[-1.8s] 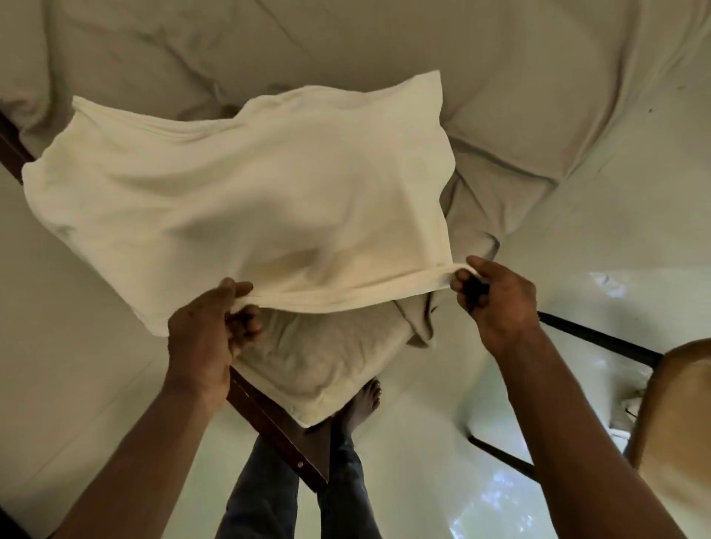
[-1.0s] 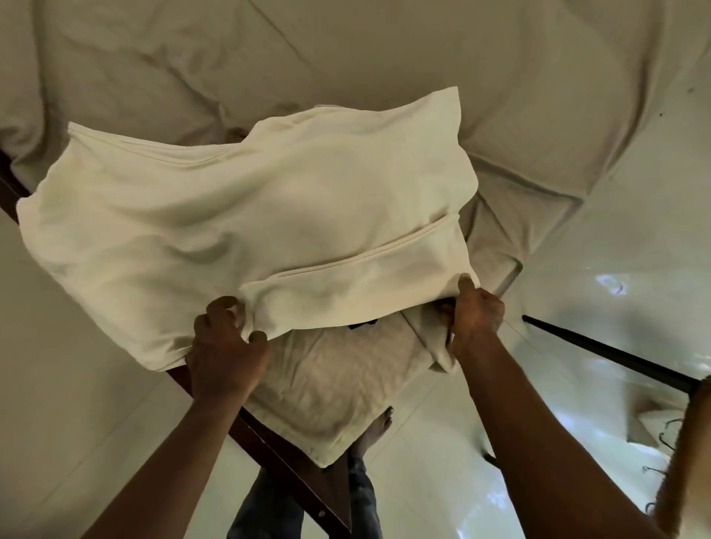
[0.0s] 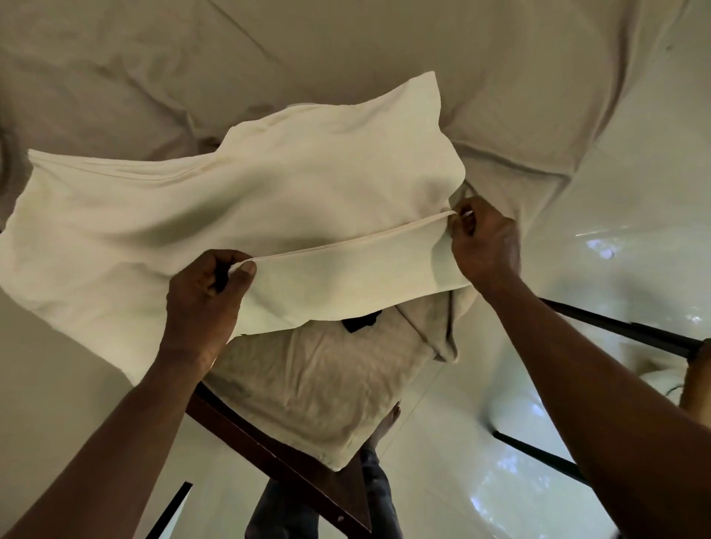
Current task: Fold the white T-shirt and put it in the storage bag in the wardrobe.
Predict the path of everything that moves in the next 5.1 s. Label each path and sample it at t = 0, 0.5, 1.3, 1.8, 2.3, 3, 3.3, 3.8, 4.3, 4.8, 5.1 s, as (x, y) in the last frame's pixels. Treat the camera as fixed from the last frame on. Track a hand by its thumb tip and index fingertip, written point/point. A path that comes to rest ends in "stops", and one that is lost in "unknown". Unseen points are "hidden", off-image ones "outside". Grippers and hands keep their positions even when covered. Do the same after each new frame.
white printed T-shirt: (256, 233) (248, 220) (280, 214) (291, 198) (277, 231) (274, 215) (273, 201) (270, 210) (266, 227) (268, 243) (267, 236)
left hand: (253, 264)/(253, 263) (250, 238)/(242, 229) (264, 126)/(258, 126) (223, 86)/(206, 74) (249, 244)/(252, 233) (217, 77)/(208, 79) (216, 81)/(217, 89) (278, 151)/(262, 139) (256, 220)/(249, 204) (260, 229)/(246, 222) (272, 255)/(265, 241)
right hand: (458, 217)/(456, 214) (396, 234)/(422, 197) (407, 65)/(407, 85) (445, 60)/(456, 58) (487, 184)/(487, 161) (443, 63)/(447, 73) (400, 80)/(390, 59) (390, 34)/(330, 106) (455, 91)/(455, 93) (444, 178)/(450, 177) (451, 159)/(454, 151)

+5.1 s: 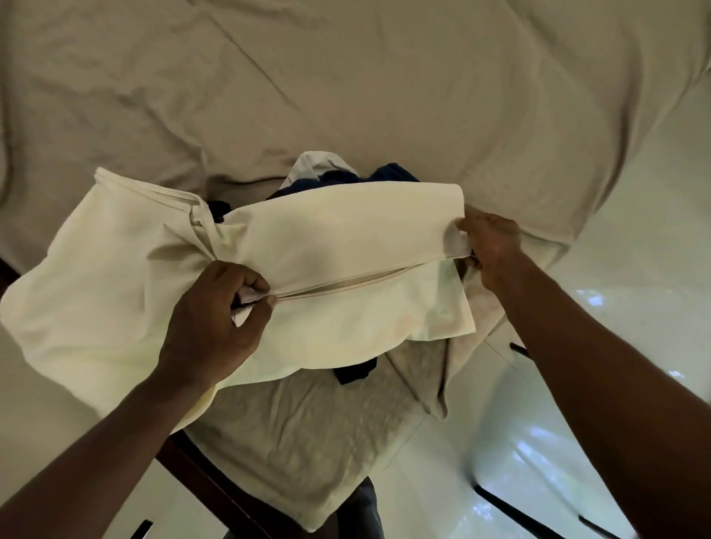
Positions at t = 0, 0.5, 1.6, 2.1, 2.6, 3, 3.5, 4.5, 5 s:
white printed T-shirt: (267, 283) (257, 279) (210, 292) (204, 302) (190, 288) (184, 281) (201, 295) (218, 288) (219, 276)
left hand: (269, 303)/(264, 291) (251, 291)/(254, 256) (50, 190)/(31, 177) (61, 238)/(55, 217) outside outside (63, 403)/(88, 403) (27, 344)/(38, 343) outside
right hand: (456, 221)/(459, 213) (455, 247)/(476, 224) (233, 259)/(202, 230) (194, 243)/(202, 223) (214, 203)/(220, 203) (107, 371)/(136, 338) (173, 394)/(179, 375) (186, 335)/(175, 284) (231, 314)/(217, 293)

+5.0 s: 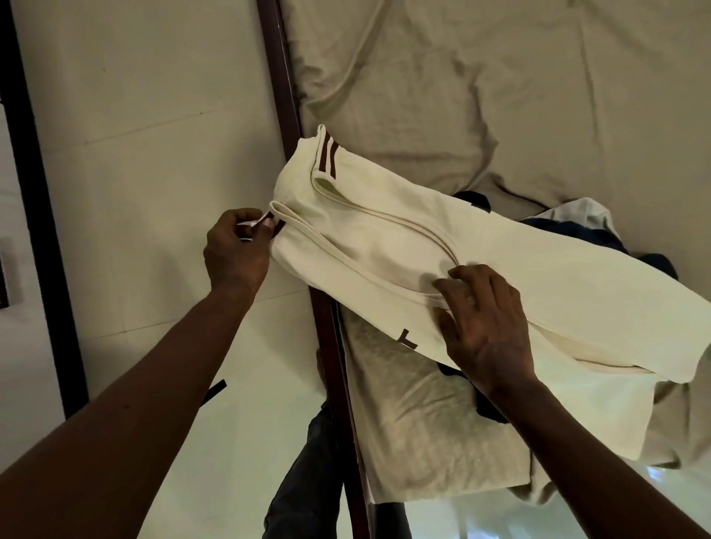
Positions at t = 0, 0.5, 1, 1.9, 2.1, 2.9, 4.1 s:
white printed T-shirt: (472, 272) (488, 292) (461, 286) (510, 301) (513, 300) (507, 312) (445, 281)
left hand: (270, 219)/(257, 214) (478, 311)/(482, 275) (552, 354)/(555, 321) (554, 343)/(547, 314) (549, 343)/(543, 312) (576, 324)/(562, 310) (490, 382)/(512, 362)
right hand: (447, 303)/(447, 279) (512, 331)/(542, 294) (626, 383)/(660, 371) (664, 372)/(683, 366) (657, 386)/(666, 358) (646, 375)/outside (662, 288)/(670, 276)

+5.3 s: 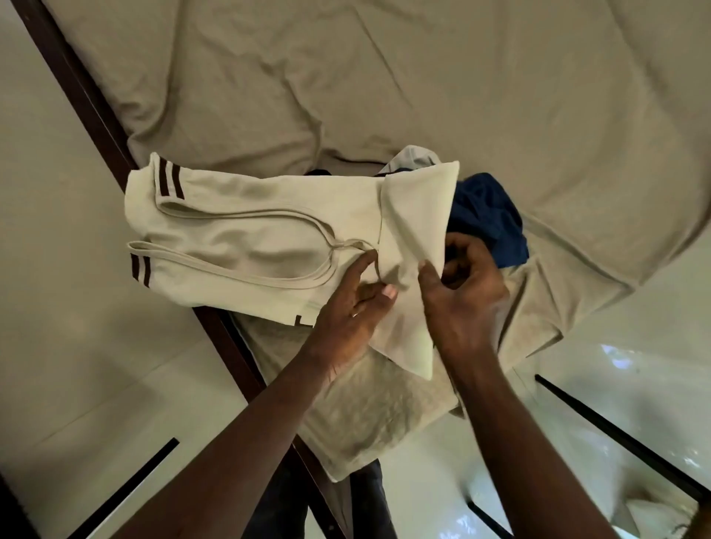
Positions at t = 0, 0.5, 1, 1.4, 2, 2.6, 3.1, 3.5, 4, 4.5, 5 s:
white printed T-shirt: (306, 244) (264, 238) (273, 246) (231, 221) (203, 228) (210, 220) (287, 165) (274, 172) (272, 169) (150, 198) hidden
left hand: (393, 284)/(378, 252) (300, 205)/(323, 221) (307, 205)/(293, 185) (285, 210)/(293, 217) (145, 198)/(159, 188) (176, 201)/(149, 192) (257, 177)/(236, 177) (222, 163)/(220, 160) (248, 160)/(227, 177) (89, 214)/(132, 195) unknown
right hand: (424, 261)/(440, 243) (305, 251)/(309, 234) (341, 249)/(367, 241) (282, 227)/(308, 201) (224, 231)/(240, 236) (224, 228)/(226, 212) (305, 153)/(322, 136) (323, 180)/(347, 167) (290, 197)/(312, 186) (144, 195)/(186, 155) unknown

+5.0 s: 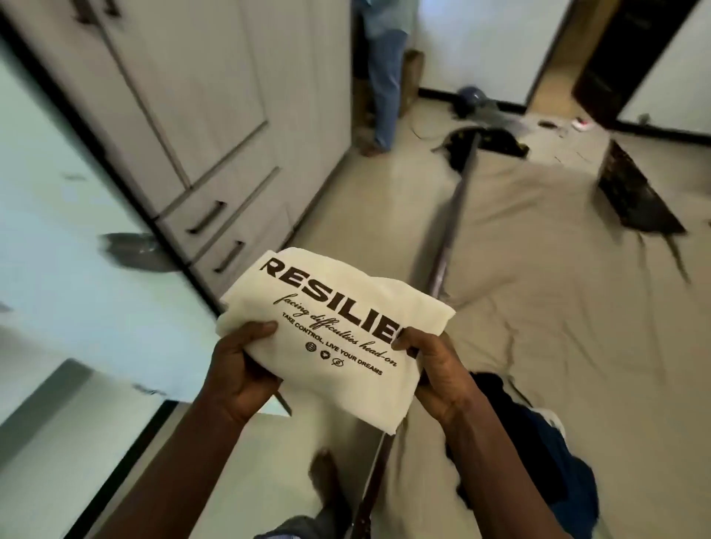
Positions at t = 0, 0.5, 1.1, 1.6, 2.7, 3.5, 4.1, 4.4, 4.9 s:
white printed T-shirt: (336, 328) outside hidden hidden outside hidden hidden hidden hidden
left hand: (278, 329)/(286, 302) outside unknown
right hand: (393, 351)/(382, 317) outside unknown

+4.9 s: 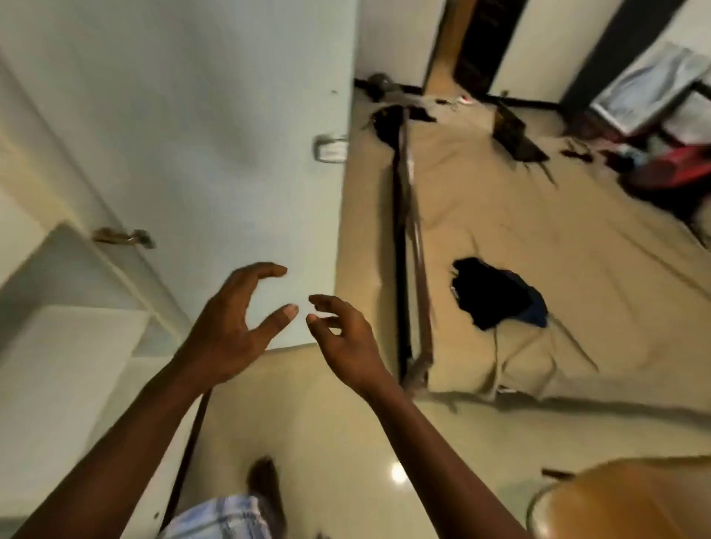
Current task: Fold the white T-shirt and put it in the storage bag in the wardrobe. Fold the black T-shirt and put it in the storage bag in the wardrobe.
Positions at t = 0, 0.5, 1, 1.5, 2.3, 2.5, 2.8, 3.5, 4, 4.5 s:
black T-shirt: (489, 292) (489, 292) (489, 292) (489, 292) (506, 245) (504, 230) (522, 228) (546, 197) (560, 224) (536, 205)
left hand: (295, 306)/(287, 270) (422, 276)/(424, 262) (461, 268)/(462, 260) (470, 272)/(469, 269) (513, 238)/(524, 227) (511, 221)/(524, 216) (515, 194)/(528, 189) (593, 103)/(586, 109) (555, 142)/(567, 138) (612, 161)/(625, 159)
right hand: (309, 314)/(311, 295) (459, 309)/(459, 302) (495, 293)/(494, 291) (499, 283)/(509, 292) (524, 229)/(518, 230) (524, 222)/(528, 217) (568, 226)/(570, 213) (630, 279)/(630, 270) outside (605, 184)/(606, 178)

